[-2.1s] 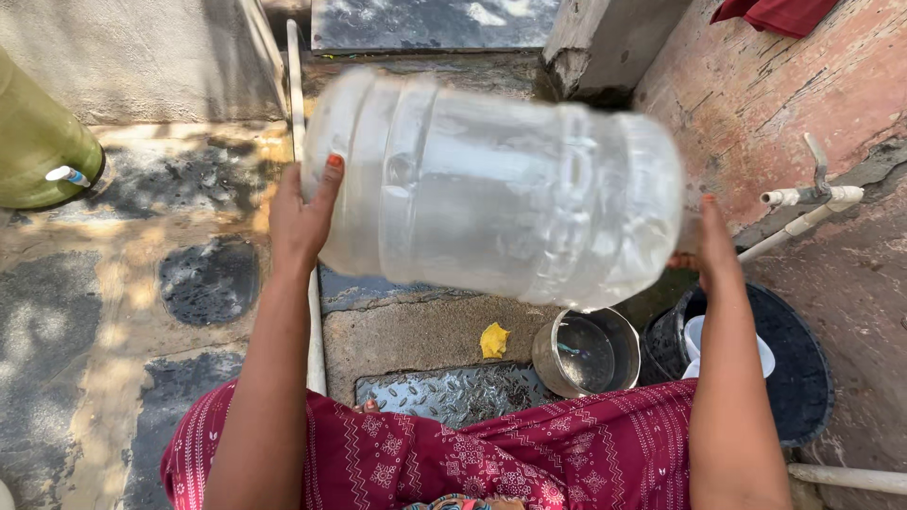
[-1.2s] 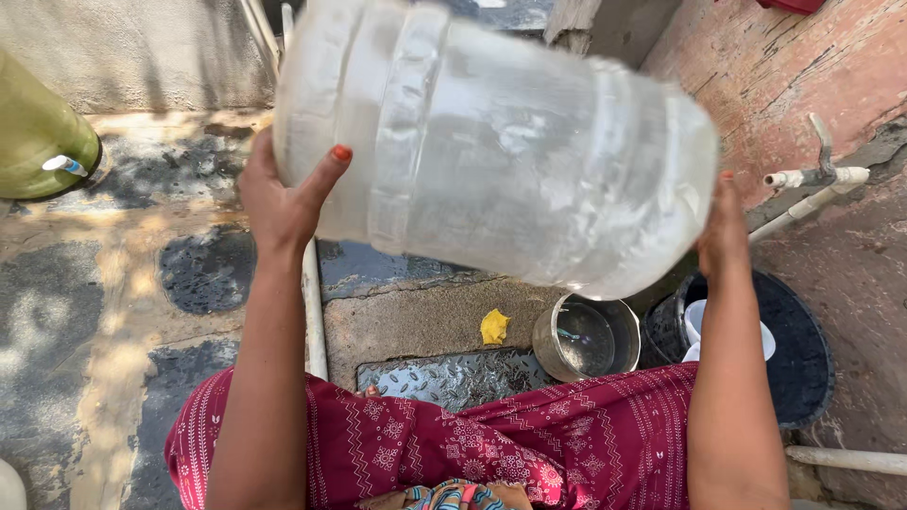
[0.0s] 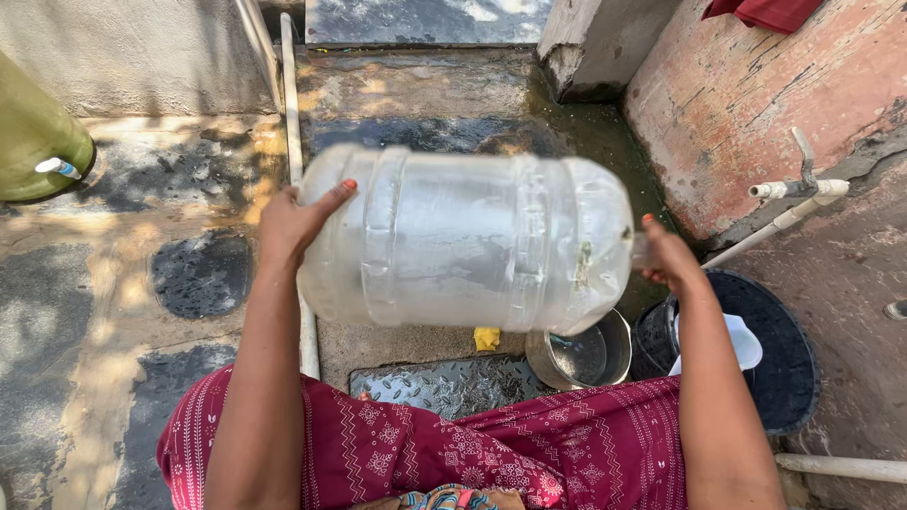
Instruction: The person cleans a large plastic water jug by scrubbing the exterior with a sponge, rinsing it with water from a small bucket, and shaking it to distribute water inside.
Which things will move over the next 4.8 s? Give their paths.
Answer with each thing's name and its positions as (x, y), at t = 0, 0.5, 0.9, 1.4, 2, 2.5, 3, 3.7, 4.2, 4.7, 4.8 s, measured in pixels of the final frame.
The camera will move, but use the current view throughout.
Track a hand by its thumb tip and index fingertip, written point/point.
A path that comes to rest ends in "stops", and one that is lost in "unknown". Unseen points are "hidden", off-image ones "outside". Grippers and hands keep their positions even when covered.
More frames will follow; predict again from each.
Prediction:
large clear plastic water jug: (465, 238) (496, 143) (477, 240) (503, 131) (504, 133) (495, 203) (495, 128) (468, 231) (539, 158) (478, 208) (502, 126)
left hand: (353, 186)/(297, 194) (301, 193)/(271, 124) (356, 194)/(328, 206) (310, 266)/(227, 142) (178, 181)/(252, 141) (335, 186)/(312, 172) (230, 194)/(214, 135) (342, 197)/(311, 211) (321, 271)/(257, 144) (315, 197)/(296, 187) (191, 176)/(246, 166)
right hand: (648, 215)/(635, 254) (739, 186)/(723, 178) (670, 202)/(654, 227) (787, 188)/(707, 180) (787, 182)/(752, 171) (709, 187)/(670, 198) (756, 183)/(729, 145) (656, 214)/(637, 237) (805, 166)/(744, 154) (710, 197)/(687, 207) (808, 193)/(766, 180)

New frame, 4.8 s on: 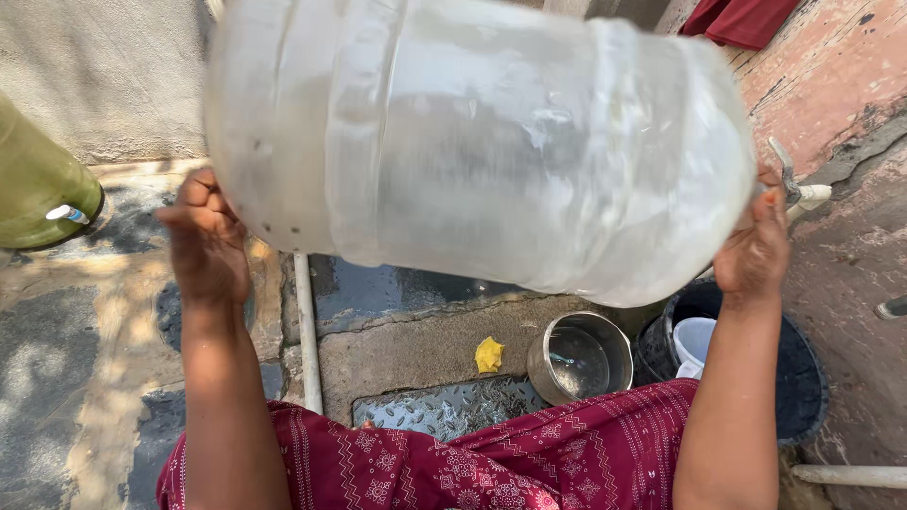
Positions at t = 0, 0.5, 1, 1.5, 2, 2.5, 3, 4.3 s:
large clear plastic water jug: (479, 144) (491, 232) (486, 156) (467, 271) (480, 172) (460, 282) (481, 211) (461, 271)
left hand: (185, 205)/(239, 193) (338, 210)/(312, 205) (173, 288)/(182, 176) (349, 224)/(313, 234) (216, 285)/(186, 196) (348, 234)/(301, 249) (283, 323)/(224, 211) (355, 210)/(313, 223)
right hand: (780, 194)/(741, 183) (718, 201)/(673, 230) (818, 223)/(759, 194) (658, 230)/(637, 274) (818, 220)/(740, 184) (651, 226)/(632, 277) (801, 200)/(722, 178) (637, 238)/(617, 282)

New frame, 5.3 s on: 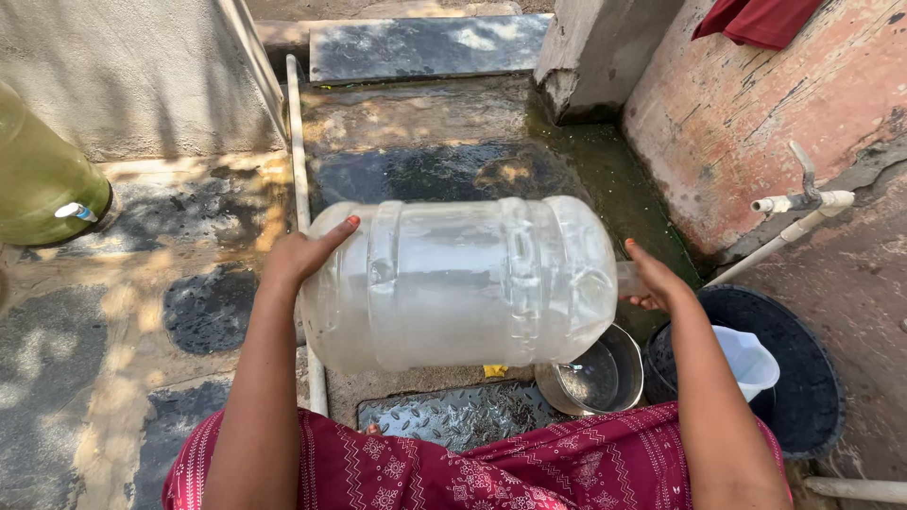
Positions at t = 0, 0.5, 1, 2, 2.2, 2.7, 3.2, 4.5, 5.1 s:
large clear plastic water jug: (459, 283) (491, 156) (469, 287) (475, 286) (503, 166) (517, 201) (490, 151) (539, 175) (501, 154)
left hand: (357, 221)/(314, 242) (302, 272)/(181, 154) (367, 222)/(326, 239) (364, 220)/(335, 251) (291, 189)/(303, 161) (359, 197)/(337, 193) (222, 196)/(237, 155) (332, 232)/(301, 134) (244, 180)/(269, 153)
right hand: (629, 241)/(617, 278) (776, 188)/(740, 159) (641, 253)/(638, 294) (652, 237)/(652, 269) (765, 193)/(743, 189) (779, 203)/(730, 213) (770, 218)/(767, 184) (792, 197)/(745, 170) (788, 194)/(757, 182)

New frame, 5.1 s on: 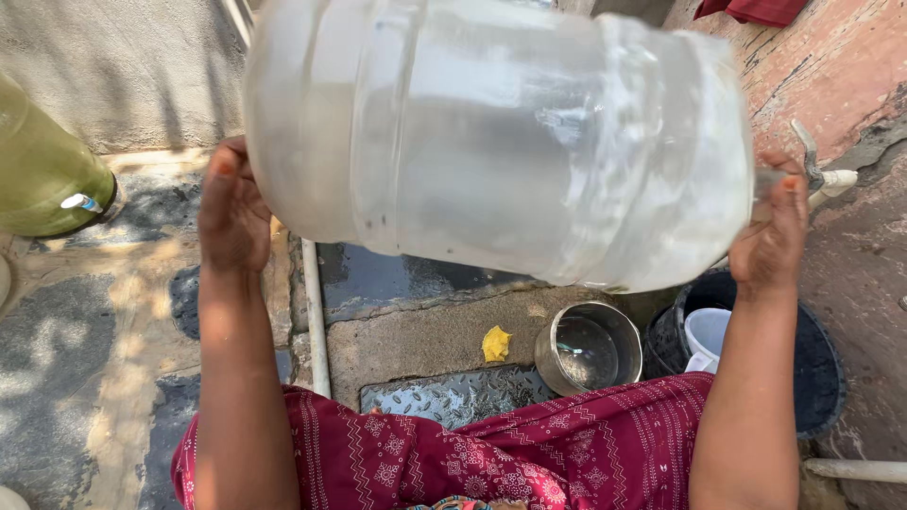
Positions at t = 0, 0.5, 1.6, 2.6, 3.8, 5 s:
large clear plastic water jug: (499, 142) (500, 238) (475, 277) (474, 277) (519, 138) (490, 149)
left hand: (247, 165)/(271, 140) (372, 206)/(342, 206) (362, 215)/(321, 233) (359, 214)/(315, 241) (265, 168)/(277, 152) (310, 250)/(227, 153)
right hand: (785, 182)/(755, 171) (719, 204)/(690, 235) (650, 230)/(649, 279) (647, 227)/(637, 268) (801, 201)/(799, 159) (767, 172)/(727, 146)

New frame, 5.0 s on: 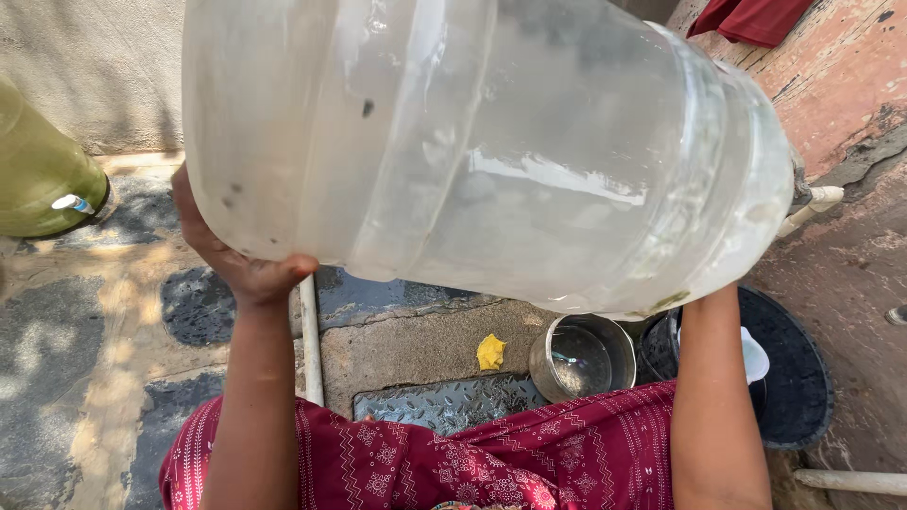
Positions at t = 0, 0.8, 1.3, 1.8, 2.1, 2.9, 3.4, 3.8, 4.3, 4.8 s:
large clear plastic water jug: (482, 153) (437, 144) (631, 180) (690, 176) (697, 186) (628, 209) (683, 198) (759, 165) (745, 166) (740, 199)
left hand: (299, 251)/(216, 151) (321, 141)/(219, 51) unknown
right hand: (752, 181)/(715, 154) (643, 223)/(620, 209) (547, 261)/(521, 242) (576, 244)/(547, 221) (633, 256)/(604, 229) (643, 308)/(623, 290) (681, 316)/(656, 283) (690, 261)/(662, 230) (670, 269)/(647, 246) (662, 286)/(637, 267)

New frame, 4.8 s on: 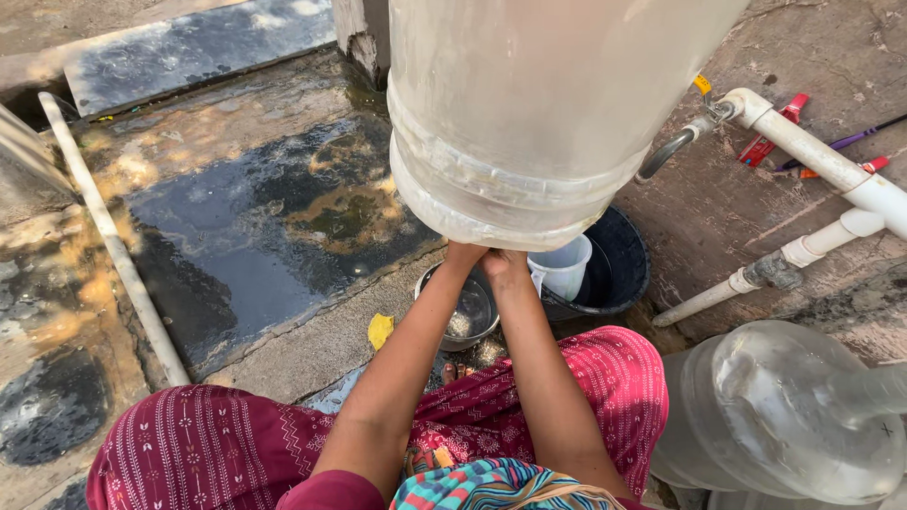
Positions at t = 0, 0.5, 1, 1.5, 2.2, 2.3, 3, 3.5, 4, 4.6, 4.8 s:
large clear plastic water jug: (539, 111) (507, 108) (506, 61) (506, 27) (466, 102) (429, 105) (292, 177) (317, 231) (311, 229) (326, 217) (328, 218)
white plastic mug: (560, 266) (560, 266) (560, 266) (560, 266) (560, 266) (560, 266) (560, 266) (560, 266) (560, 266) (570, 235) (595, 210)
yellow tap lever: (703, 85) (703, 85) (703, 85) (703, 85) (703, 85) (703, 85) (703, 85) (703, 85) (662, 53) (691, 85) (691, 85)
left hand: (509, 218)/(500, 195) (494, 219)/(489, 200) (500, 183)/(480, 161) (501, 177)/(483, 156) (481, 204)/(464, 183) (479, 205)/(461, 183) (289, 130)/(332, 118) (274, 169)/(336, 152) (245, 180)/(323, 177) (322, 183)/(268, 159) (327, 191)/(277, 172)
right hand: (509, 203)/(487, 195) (501, 230)/(489, 219) (489, 196)/(478, 182) (494, 167)/(475, 153) (507, 181)/(486, 164) (510, 196)/(492, 180) (491, 243)/(491, 227) (465, 247)/(481, 260) (627, 93)/(673, 55) (566, 267)/(570, 259) (582, 246)/(592, 239)

